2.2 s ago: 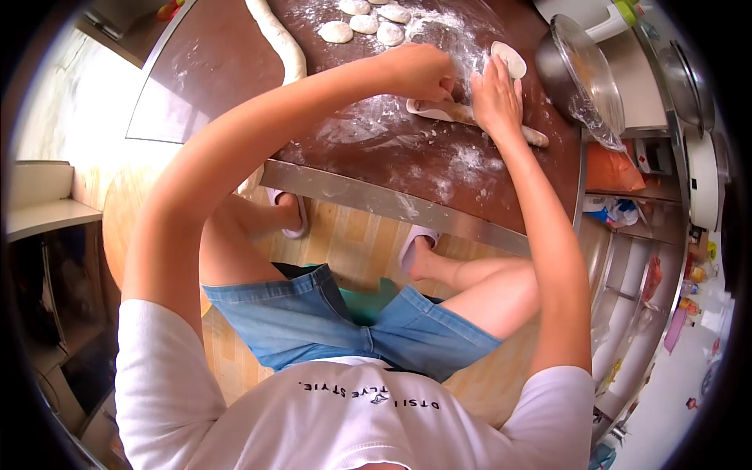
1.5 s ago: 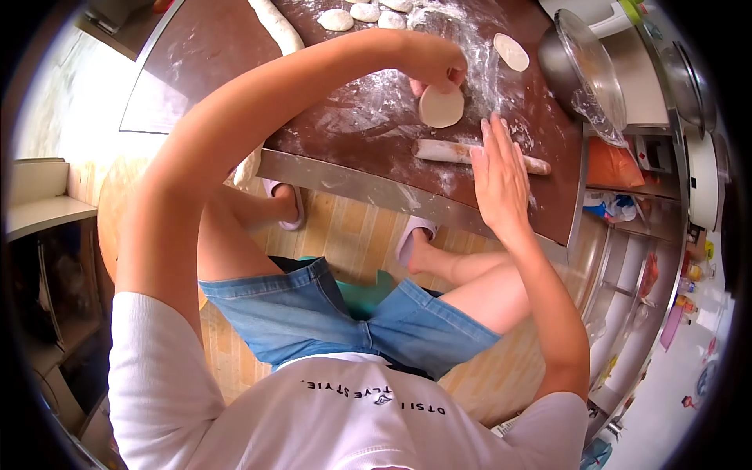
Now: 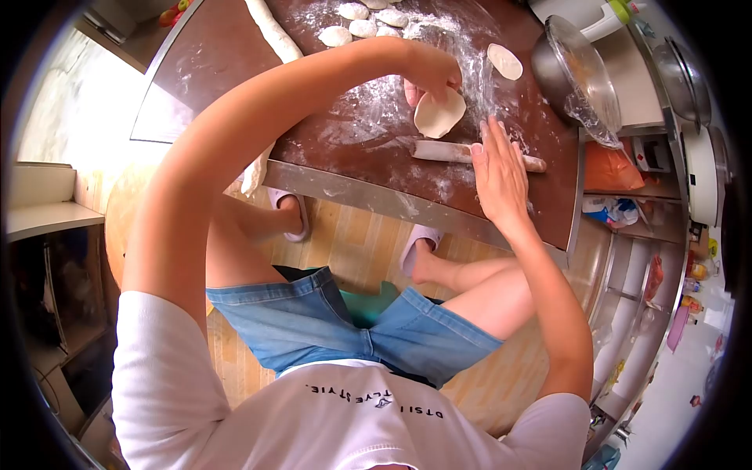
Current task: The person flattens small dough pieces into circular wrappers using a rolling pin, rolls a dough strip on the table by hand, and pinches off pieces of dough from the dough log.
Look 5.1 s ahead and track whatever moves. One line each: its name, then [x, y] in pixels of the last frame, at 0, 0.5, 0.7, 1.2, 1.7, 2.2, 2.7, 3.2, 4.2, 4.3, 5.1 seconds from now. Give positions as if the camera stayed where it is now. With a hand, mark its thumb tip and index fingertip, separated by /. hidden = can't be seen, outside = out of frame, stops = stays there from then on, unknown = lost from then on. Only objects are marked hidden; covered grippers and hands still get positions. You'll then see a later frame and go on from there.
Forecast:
wooden rolling pin: [479, 155] [480, 156] [480, 158] [477, 129] [477, 148] [476, 127] [477, 162] [476, 163] [479, 165] [477, 161] [479, 155]
round dough wrapper: [439, 113] [433, 107] [435, 106] [426, 102] [419, 102] [420, 107] [427, 111] [438, 110] [439, 105] [429, 108] [434, 104]
right hand: [473, 145]/[487, 122] [474, 151]/[490, 126] [473, 152]/[489, 126] [466, 101]/[482, 84] [470, 138]/[482, 116] [468, 91]/[485, 75] [472, 165]/[488, 137] [472, 165]/[487, 138] [476, 170]/[488, 144] [474, 163]/[487, 138] [473, 147]/[487, 123]

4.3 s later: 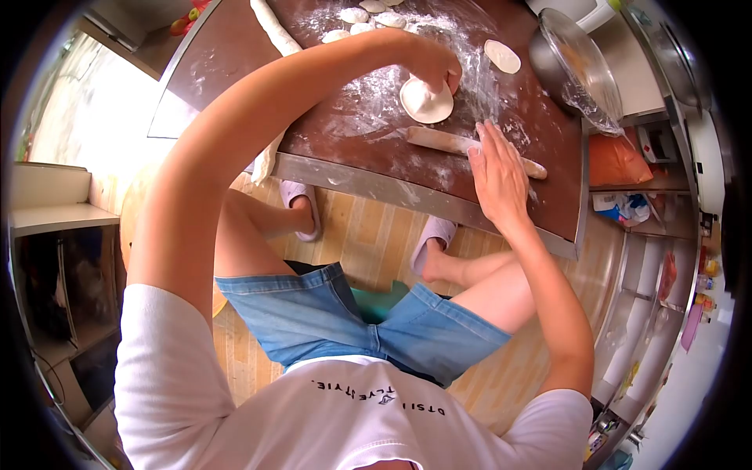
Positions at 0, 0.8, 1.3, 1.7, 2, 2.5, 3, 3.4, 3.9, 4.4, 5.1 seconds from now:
wooden rolling pin: [476, 149] [478, 144] [476, 150] [479, 156] [482, 151] [484, 154] [485, 152] [494, 154] [493, 121] [492, 126] [493, 138]
round dough wrapper: [427, 100] [432, 97] [432, 93] [446, 90] [508, 92] stops
round dough wrapper: [390, 20] [390, 20] [390, 20] [390, 20] [390, 20] [399, 28] [408, 37] [431, 111] [438, 108] [438, 111] [449, 117]
left hand: [433, 91]/[448, 89] [442, 92]/[449, 86] [438, 84]/[447, 79] [460, 85]/[467, 80] [491, 27]/[489, 22] [398, 24]/[396, 12] [425, 34]/[428, 31] [444, 105]/[451, 98] [449, 104]/[449, 99] stops
right hand: [472, 150]/[485, 127] [471, 135]/[485, 113] [468, 146]/[483, 121] [472, 165]/[486, 137] [477, 161]/[488, 141] [479, 164]/[491, 145] [479, 163]/[492, 144] [493, 167]/[494, 143] [470, 77]/[489, 55] [473, 81]/[489, 64] [474, 105]/[490, 83]

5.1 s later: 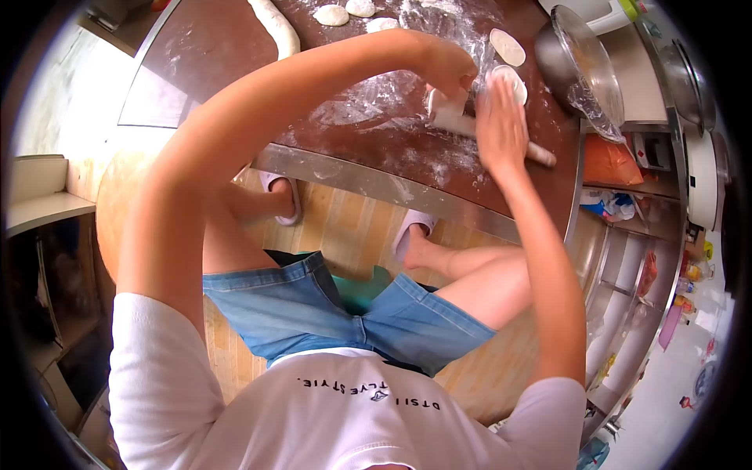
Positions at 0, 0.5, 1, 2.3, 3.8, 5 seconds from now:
wooden rolling pin: [493, 134] [491, 110] [490, 109] [487, 161] [489, 143] [481, 111]
round dough wrapper: [444, 105] [446, 89] [443, 81] [445, 103] [438, 104] [430, 87]
left hand: [455, 96]/[450, 87] [453, 88]/[448, 79] [452, 87]/[443, 80] [445, 101]/[445, 92] [455, 89]/[448, 81] [446, 84]/[438, 76]
right hand: [478, 98]/[496, 76] [483, 62]/[502, 47] [479, 63]/[496, 48] [474, 151]/[483, 125] [471, 111]/[487, 93] [475, 68]/[487, 56]

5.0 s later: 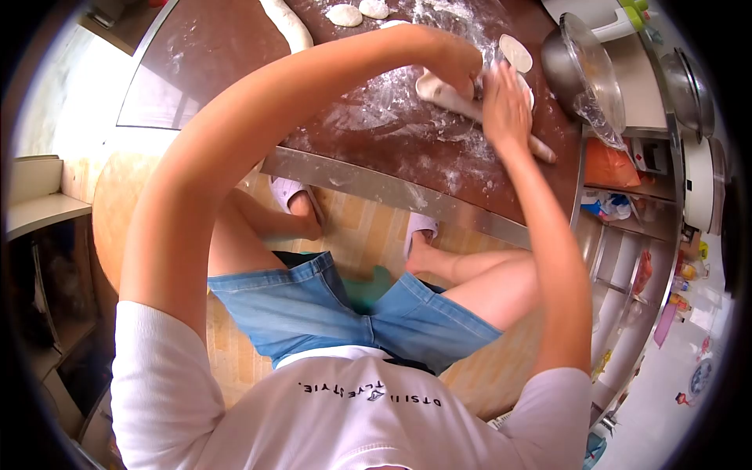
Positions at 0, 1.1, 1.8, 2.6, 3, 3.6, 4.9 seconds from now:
wooden rolling pin: [491, 117] [499, 146] [501, 169] [499, 172] [499, 174] [498, 181] [496, 186]
round dough wrapper: [436, 89] [438, 98] [445, 100] [454, 101] [450, 100] [451, 110] [545, 114]
round dough wrapper: [396, 25] [396, 25] [396, 25] [396, 25] [396, 25] [396, 25] [423, 48]
left hand: [460, 91]/[452, 82] [463, 94]/[464, 85] [466, 97]/[471, 88] [471, 99]/[475, 89] [471, 98]/[474, 87] [475, 105]/[474, 96] [430, 48]/[436, 37]
right hand: [488, 76]/[498, 64] [480, 120]/[499, 101] [481, 165]/[498, 138] [481, 173]/[500, 143] [478, 171]/[500, 144] [481, 191]/[504, 160] [486, 194]/[493, 170]

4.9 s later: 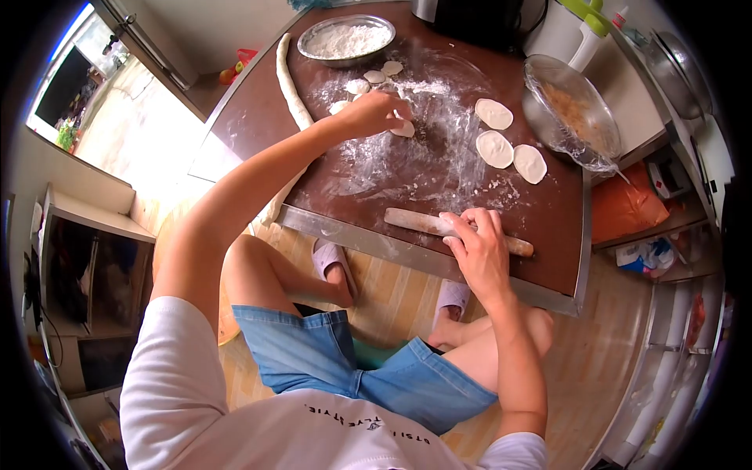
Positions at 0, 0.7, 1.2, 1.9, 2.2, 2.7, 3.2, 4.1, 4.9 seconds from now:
wooden rolling pin: [458, 231] [485, 184] [467, 214] [465, 223] [478, 189] [476, 191] [473, 214] [469, 217] [481, 186]
round dough wrapper: [401, 127] [414, 169] [408, 187] [421, 181] [415, 170] [417, 172] [403, 129] [427, 161] [419, 166]
left hand: [402, 126]/[407, 116] [423, 161]/[426, 161] [418, 182]/[420, 175] [443, 181]/[438, 176] [435, 170]/[430, 167] [435, 169]/[434, 163] [397, 134]/[398, 132] [435, 166]/[440, 162] [436, 162]/[436, 159]
right hand: [451, 241]/[450, 216] [456, 141]/[477, 119] [445, 200]/[458, 176] [448, 220]/[457, 196] [457, 151]/[471, 135] [452, 162]/[467, 143] [444, 207]/[461, 178] [443, 211]/[459, 184] [463, 148]/[473, 130]

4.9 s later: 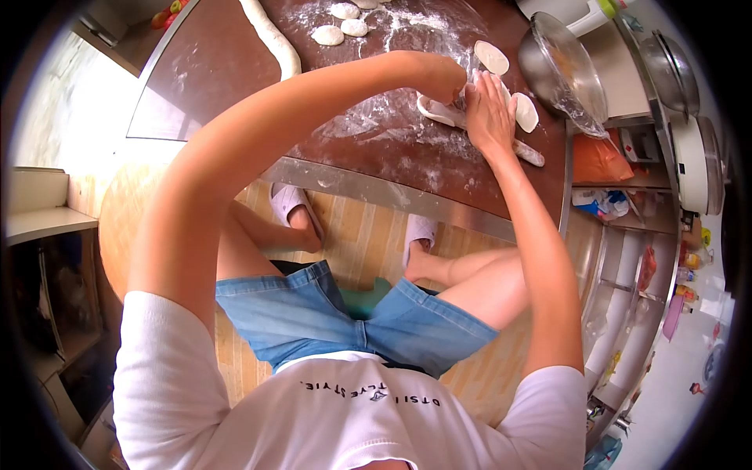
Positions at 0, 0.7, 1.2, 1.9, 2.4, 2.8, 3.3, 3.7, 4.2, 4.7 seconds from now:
wooden rolling pin: [485, 132] [484, 137] [480, 124] [478, 163] [476, 168] [482, 134] [481, 157] [477, 167] stops
round dough wrapper: [434, 107] [428, 103] [426, 97] [438, 119] [445, 116] [440, 101] [444, 62] [424, 100] [442, 65] [426, 107]
left hand: [444, 102]/[441, 99] [438, 98]/[440, 94] [435, 98]/[438, 89] [444, 111]/[447, 104] [453, 104]/[454, 98] [447, 103]/[454, 94] [425, 68]/[439, 65] [432, 94]/[432, 88] [441, 54]/[434, 41] [446, 89]/[443, 86]
right hand: [471, 91]/[480, 73] [462, 104]/[476, 87] [462, 78]/[481, 66] [467, 140]/[480, 123] [462, 155]/[477, 131] [473, 93]/[490, 82] [462, 140]/[483, 116] [457, 161]/[477, 133] [457, 156]/[474, 130] [457, 164]/[464, 135]

